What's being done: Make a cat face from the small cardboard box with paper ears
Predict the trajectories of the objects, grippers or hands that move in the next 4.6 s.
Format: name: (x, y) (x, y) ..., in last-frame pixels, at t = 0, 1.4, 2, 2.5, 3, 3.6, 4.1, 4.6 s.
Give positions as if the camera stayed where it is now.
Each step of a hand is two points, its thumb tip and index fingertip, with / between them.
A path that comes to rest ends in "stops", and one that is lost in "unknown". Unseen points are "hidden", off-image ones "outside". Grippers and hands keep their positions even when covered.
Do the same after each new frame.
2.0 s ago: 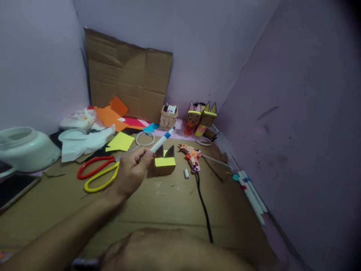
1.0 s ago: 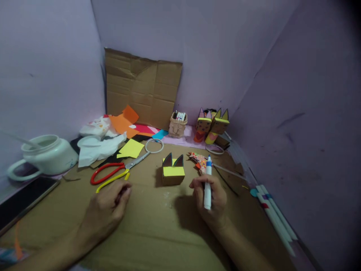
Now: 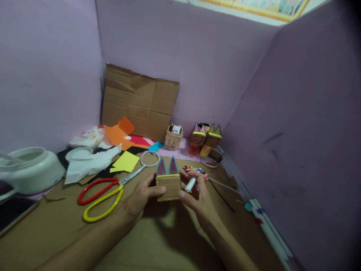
small cardboard box with paper ears: (168, 184) (173, 191) (178, 186) (176, 192) (178, 194) (177, 196) (172, 181) (152, 180)
white marker with blue tip: (191, 184) (196, 185) (197, 186) (206, 185) (211, 208) (212, 216) (199, 189) (160, 226)
left hand: (168, 190)/(171, 176) (173, 197)/(174, 175) (172, 191)/(178, 177) (162, 192)/(167, 166) (156, 197)/(164, 186) (154, 195)/(163, 187) (160, 189)/(166, 172) (148, 169)/(155, 171)
right hand: (180, 192)/(188, 177) (179, 195)/(189, 179) (184, 185)/(191, 179) (179, 203)/(192, 192) (181, 214)/(188, 213) (191, 209)/(184, 220) (169, 205)/(180, 193) (151, 241)/(149, 238)

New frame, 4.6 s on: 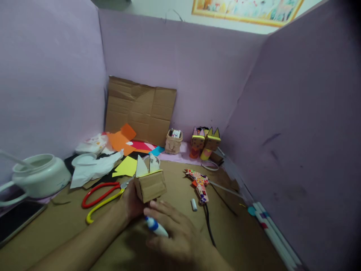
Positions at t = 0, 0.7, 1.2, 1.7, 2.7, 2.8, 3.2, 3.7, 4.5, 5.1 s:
small cardboard box with paper ears: (151, 183) (150, 185) (163, 183) (169, 185) (173, 183) (174, 184) (172, 186) (178, 179) (167, 184) (171, 184)
white marker with blue tip: (158, 228) (163, 238) (180, 204) (188, 195) (189, 189) (187, 192) (187, 194) (187, 192) (188, 190) (187, 188)
left hand: (148, 173)/(155, 175) (148, 173)/(157, 179) (156, 172)/(159, 173) (169, 194)/(166, 176) (161, 184)/(164, 176) (163, 186)/(164, 174) (165, 188)/(165, 174) (172, 195)/(166, 175) (157, 176)/(167, 175) (168, 194)/(168, 176)
right hand: (149, 242)/(147, 239) (156, 245)/(153, 255) (162, 212)/(173, 186) (170, 201)/(184, 182) (182, 191)/(184, 174) (183, 191)/(184, 174) (181, 191)/(181, 174) unknown

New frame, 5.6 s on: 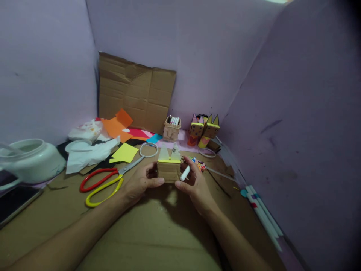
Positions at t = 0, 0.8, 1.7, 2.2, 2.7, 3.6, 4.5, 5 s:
small cardboard box with paper ears: (169, 168) (163, 163) (174, 168) (172, 174) (172, 175) (169, 181) (171, 178) (169, 174)
white marker with blue tip: (186, 172) (188, 175) (194, 171) (190, 170) (189, 172) (193, 177) (196, 173) (197, 175)
left hand: (166, 180)/(168, 165) (166, 175)/(155, 158) (168, 200)/(175, 200) (168, 182)/(167, 161) (168, 188)/(165, 161) (158, 185)/(164, 163) (169, 186)/(171, 169) (168, 178)/(171, 168)
right hand: (174, 182)/(182, 156) (171, 184)/(182, 163) (177, 176)/(191, 158) (181, 178)/(186, 157) (177, 183)/(183, 158) (172, 195)/(184, 169) (188, 167)/(183, 162) (188, 166)/(186, 163)

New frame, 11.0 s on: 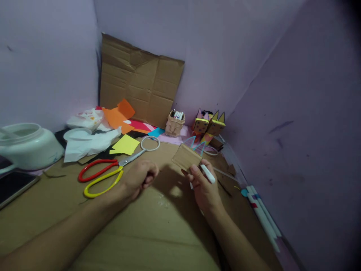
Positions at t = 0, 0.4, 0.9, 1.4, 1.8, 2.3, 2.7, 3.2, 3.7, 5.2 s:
small cardboard box with paper ears: (188, 157) (177, 167) (175, 168) (177, 172) stops
white marker with blue tip: (207, 173) (200, 177) (230, 173) (202, 193) (204, 192) (207, 189) (202, 188) (202, 192) stops
left hand: (158, 171)/(154, 177) (169, 175)/(170, 158) (174, 180)/(173, 166) (174, 185)/(173, 173) stops
right hand: (192, 166)/(199, 163) (184, 177)/(192, 165) (222, 161)/(208, 156) (180, 179)/(182, 180) (179, 178)/(181, 180) (183, 177)/(183, 179) (180, 178)/(180, 177) (181, 178)/(183, 181) stops

